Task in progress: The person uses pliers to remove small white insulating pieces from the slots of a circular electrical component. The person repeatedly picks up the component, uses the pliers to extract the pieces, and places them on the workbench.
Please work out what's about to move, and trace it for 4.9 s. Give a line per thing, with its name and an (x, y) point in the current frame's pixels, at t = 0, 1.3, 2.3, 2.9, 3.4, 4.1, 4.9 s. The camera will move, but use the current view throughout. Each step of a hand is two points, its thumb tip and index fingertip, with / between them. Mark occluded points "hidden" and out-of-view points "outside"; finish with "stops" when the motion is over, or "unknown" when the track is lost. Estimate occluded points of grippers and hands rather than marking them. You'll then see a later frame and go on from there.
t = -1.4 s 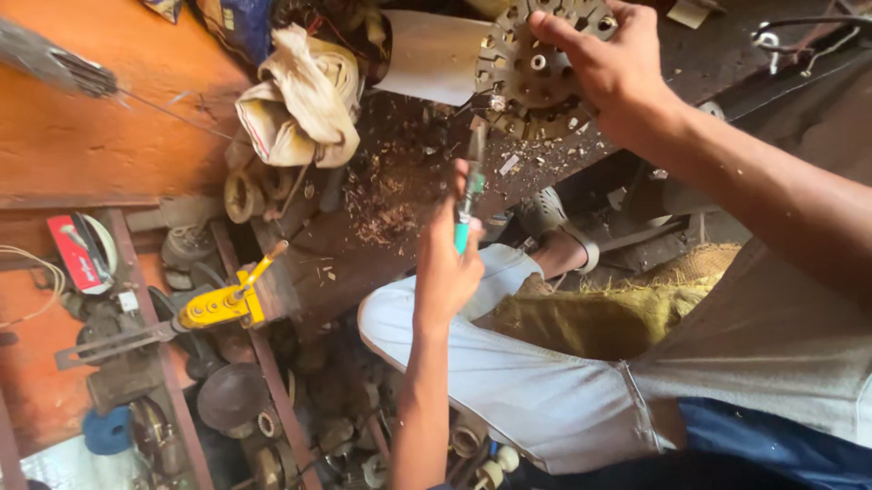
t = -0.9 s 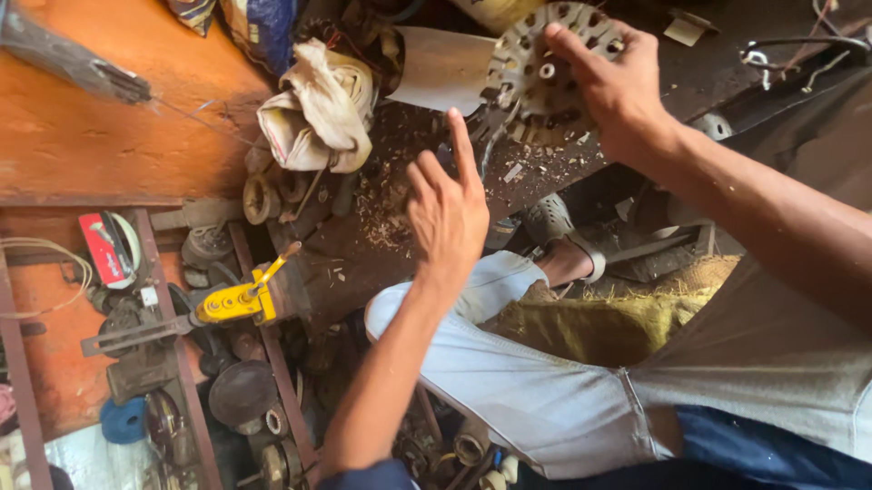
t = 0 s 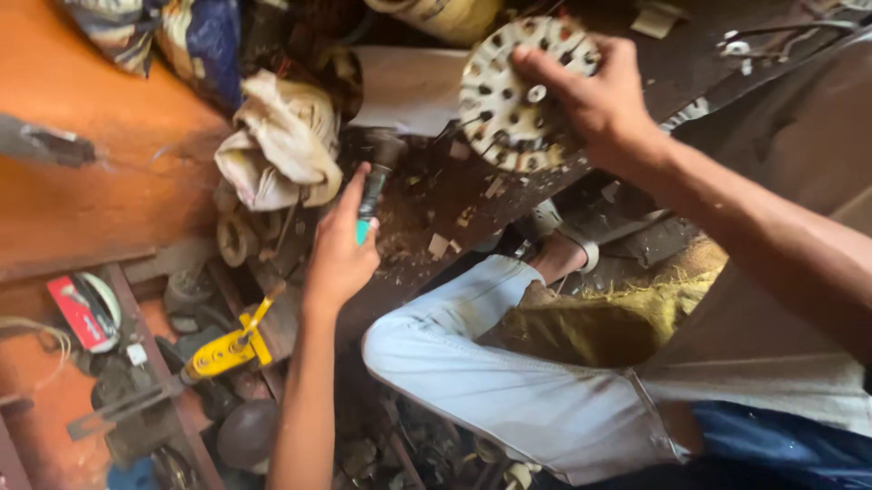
round slotted metal stator: (534, 94) (499, 108) (506, 120) (510, 137) (512, 160) (492, 116) (512, 92)
green-handled cutting pliers: (372, 191) (443, 184) (484, 249) (511, 254) (526, 266) (464, 203) (474, 201)
left hand: (367, 232)/(364, 164) (451, 215)/(396, 175) (495, 291)/(480, 258) (513, 272)/(514, 281) (514, 289)/(520, 286) (432, 218)/(430, 195) (462, 236)/(443, 188)
right hand: (521, 57)/(523, 62) (487, 74)/(499, 64) (482, 92)/(488, 77) (483, 122)/(523, 60) (494, 168)/(496, 94) (467, 86)/(482, 66) (566, 21)/(538, 47)

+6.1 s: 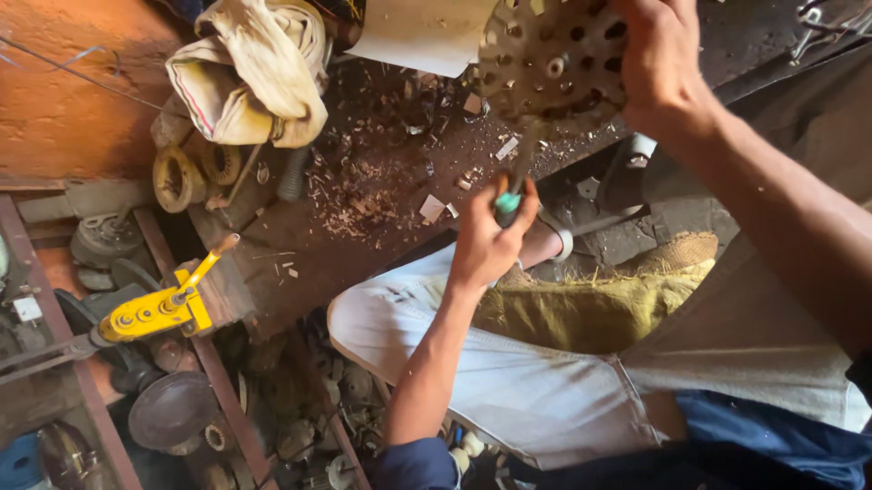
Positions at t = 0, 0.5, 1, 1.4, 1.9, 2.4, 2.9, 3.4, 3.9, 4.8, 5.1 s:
round slotted metal stator: (556, 65) (560, 58) (564, 50) (567, 44) (544, 68) (554, 18) (550, 30) (541, 35) (547, 45) (545, 39) (559, 34)
green-handled cutting pliers: (515, 185) (431, 158) (541, 172) (543, 175) (556, 194) (491, 132) (531, 142) (458, 148) (541, 160) (460, 190) (426, 175)
left hand: (539, 201)/(535, 198) (455, 180)/(437, 144) (546, 188)/(565, 177) (545, 198)/(554, 206) (572, 201)/(584, 208) (466, 109)/(462, 97) (539, 157)/(526, 146) (502, 160)/(484, 130) (577, 182)/(569, 178) (481, 202)/(495, 197) (439, 162)/(440, 136)

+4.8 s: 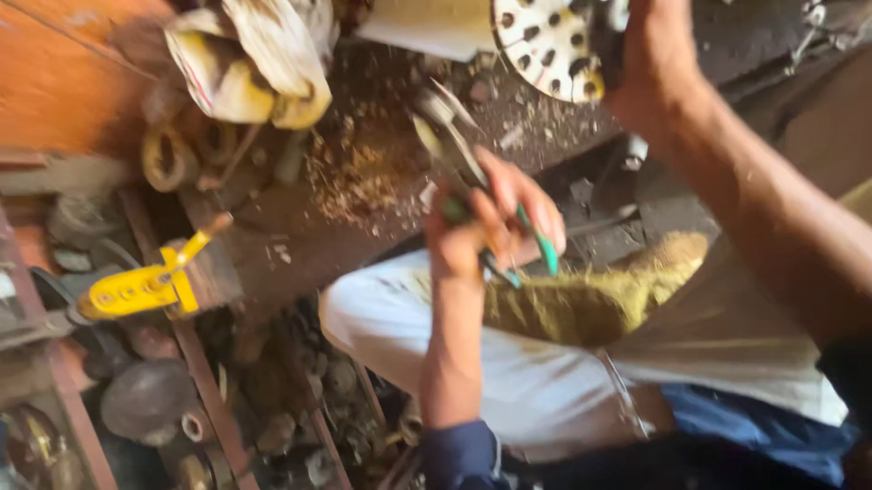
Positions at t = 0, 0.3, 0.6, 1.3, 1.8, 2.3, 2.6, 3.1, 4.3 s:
round slotted metal stator: (559, 38) (571, 36) (568, 29) (560, 49) (555, 62) (553, 30) (554, 28) (546, 43) (591, 10)
green-handled cutting pliers: (470, 177) (430, 165) (532, 180) (570, 171) (569, 192) (513, 138) (505, 132) (527, 144) (395, 146)
left hand: (491, 190)/(504, 186) (445, 152)/(446, 128) (531, 188)/(542, 189) (562, 180)/(562, 187) (566, 194)/(583, 189) (502, 149)/(495, 126) (482, 138)/(477, 113) (555, 163)/(547, 160) (409, 177)/(380, 135)
right hand: outside outside outside outside (589, 35)/outside outside outside outside outside

